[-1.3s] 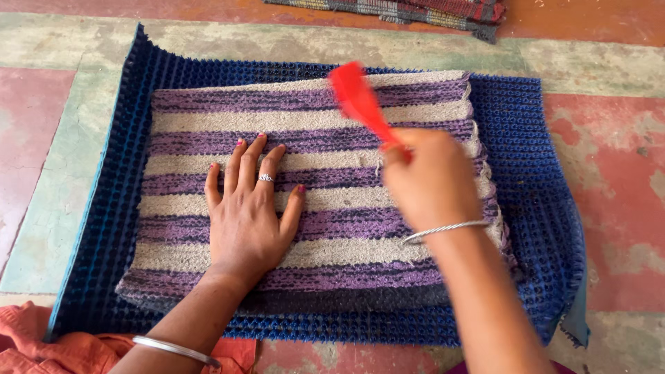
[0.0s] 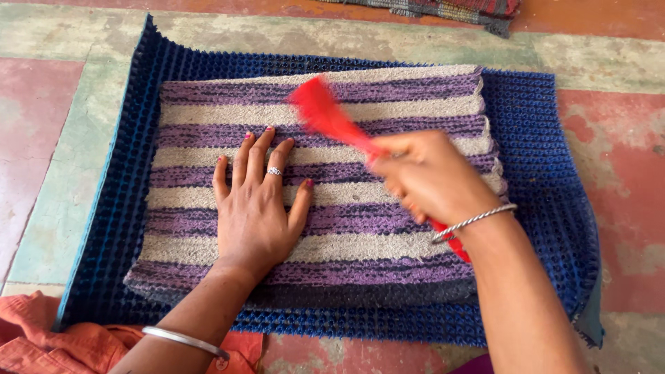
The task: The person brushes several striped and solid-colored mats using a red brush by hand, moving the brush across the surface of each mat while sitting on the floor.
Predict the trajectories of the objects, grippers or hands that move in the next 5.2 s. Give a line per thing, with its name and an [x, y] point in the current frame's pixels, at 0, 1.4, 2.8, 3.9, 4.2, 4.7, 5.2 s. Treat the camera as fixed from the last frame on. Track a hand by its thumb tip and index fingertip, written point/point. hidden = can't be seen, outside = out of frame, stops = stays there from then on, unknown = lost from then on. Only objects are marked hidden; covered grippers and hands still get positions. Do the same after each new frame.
red long-handled brush: [366, 145] [371, 162] [410, 137] [357, 165] [410, 128] [369, 154] [353, 168]
right hand: [383, 161]/[372, 147] [372, 176]/[356, 154] [405, 155]/[395, 130] [361, 182]/[343, 161] [394, 150]/[382, 123] [375, 173]/[356, 145] [359, 181]/[339, 158]

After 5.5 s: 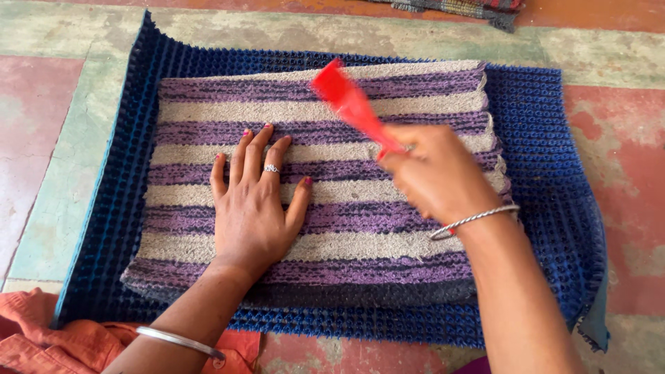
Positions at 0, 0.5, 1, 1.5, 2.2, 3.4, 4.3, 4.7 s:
red long-handled brush: [383, 139] [355, 161] [352, 155] [378, 139] [417, 134] [398, 178] [442, 206] [458, 191]
left hand: [306, 182]/[282, 137] [305, 182]/[281, 135] [305, 183]/[280, 138] [304, 183]/[280, 138] [306, 183]/[281, 139] [316, 236]/[283, 161] [290, 249]/[276, 177] [287, 245]/[276, 176]
right hand: [377, 160]/[362, 127] [360, 179]/[343, 153] [356, 177]/[340, 149] [376, 160]/[361, 134] [406, 151]/[399, 130] [394, 204]/[400, 166] [449, 218]/[452, 186] [460, 205]/[469, 179]

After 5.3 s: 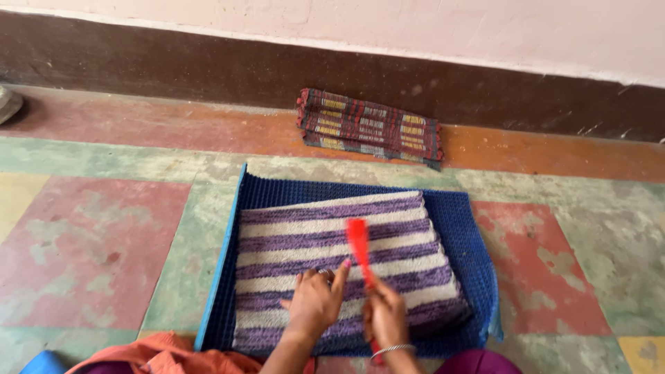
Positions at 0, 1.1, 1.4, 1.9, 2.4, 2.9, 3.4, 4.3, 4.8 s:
red long-handled brush: [368, 277] [333, 240] [348, 252] [332, 252] [318, 249] [324, 254] [331, 265] [336, 272] [343, 281]
left hand: [344, 273]/[338, 276] [334, 247]/[325, 259] [345, 264]/[338, 264] [329, 257]/[328, 265] [310, 262]/[325, 267] [313, 260]/[327, 273] [323, 271]/[327, 292] [326, 274]/[322, 300] [332, 283]/[324, 308]
right hand: [371, 289]/[367, 275] [409, 252]/[425, 228] [412, 253]/[427, 229] [410, 252]/[425, 228] stops

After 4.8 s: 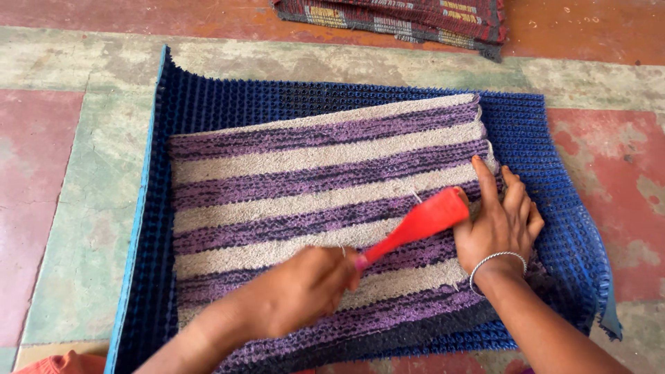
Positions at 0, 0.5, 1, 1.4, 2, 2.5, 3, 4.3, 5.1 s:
red long-handled brush: [371, 256] [364, 242] [333, 206] [365, 241] [321, 200] [307, 193] [292, 181] [338, 225] [348, 218]
left hand: [354, 260]/[342, 297] [339, 247]/[335, 284] [324, 222]/[327, 239] [344, 254]/[343, 282] [308, 209]/[313, 239] [290, 201]/[299, 232] [280, 189]/[289, 223] [322, 239]/[320, 277] [352, 240]/[342, 247]
right hand: [456, 197]/[478, 158] [457, 195]/[479, 158] [456, 196]/[479, 160] [454, 200]/[477, 160] [456, 194]/[478, 160] [455, 195]/[478, 159] [455, 197]/[478, 162] [451, 193]/[474, 159] [421, 174]/[440, 159]

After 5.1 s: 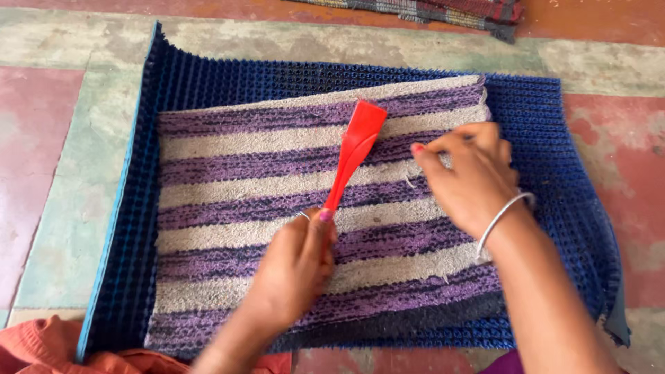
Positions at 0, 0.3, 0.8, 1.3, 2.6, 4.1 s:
red long-handled brush: [334, 198] [384, 193] [367, 171] [373, 167] [408, 166] [380, 175]
left hand: [334, 218]/[330, 228] [374, 208]/[391, 231] [293, 171]/[263, 130] stops
right hand: [420, 163]/[442, 149] [366, 178]/[357, 192] [366, 166]/[364, 157] [376, 166]/[371, 147] [402, 165]/[393, 167] [376, 181]/[370, 184]

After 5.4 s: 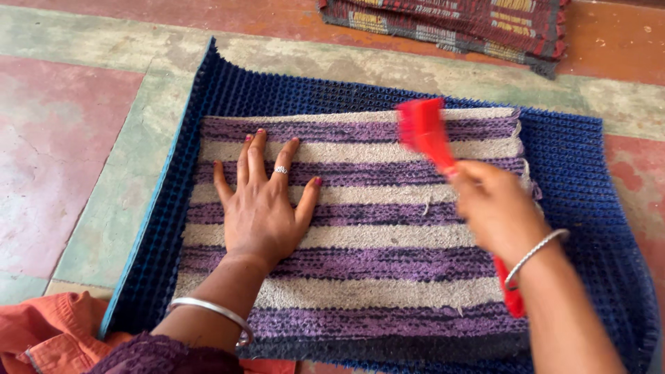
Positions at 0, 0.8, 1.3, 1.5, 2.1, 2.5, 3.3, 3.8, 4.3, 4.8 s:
red long-handled brush: [455, 181] [387, 197] [383, 200] [464, 173] [440, 179] [490, 172] [380, 200] [423, 218] [453, 206] [468, 180]
left hand: [316, 181]/[290, 138] [317, 184]/[291, 140] [316, 184]/[290, 139] [317, 181]/[292, 139] [318, 183]/[293, 139] [318, 184]/[292, 141] [317, 185]/[290, 141] [324, 201]/[291, 141] [337, 267]/[286, 153] [337, 269]/[285, 153]
right hand: [450, 172]/[438, 173] [381, 203]/[373, 194] [372, 210]/[364, 202] [454, 166]/[449, 158] [435, 183]/[427, 173] [483, 163]/[480, 158] [380, 195]/[380, 189] [417, 231]/[408, 228] [451, 222]/[449, 176] [469, 192]/[465, 151]

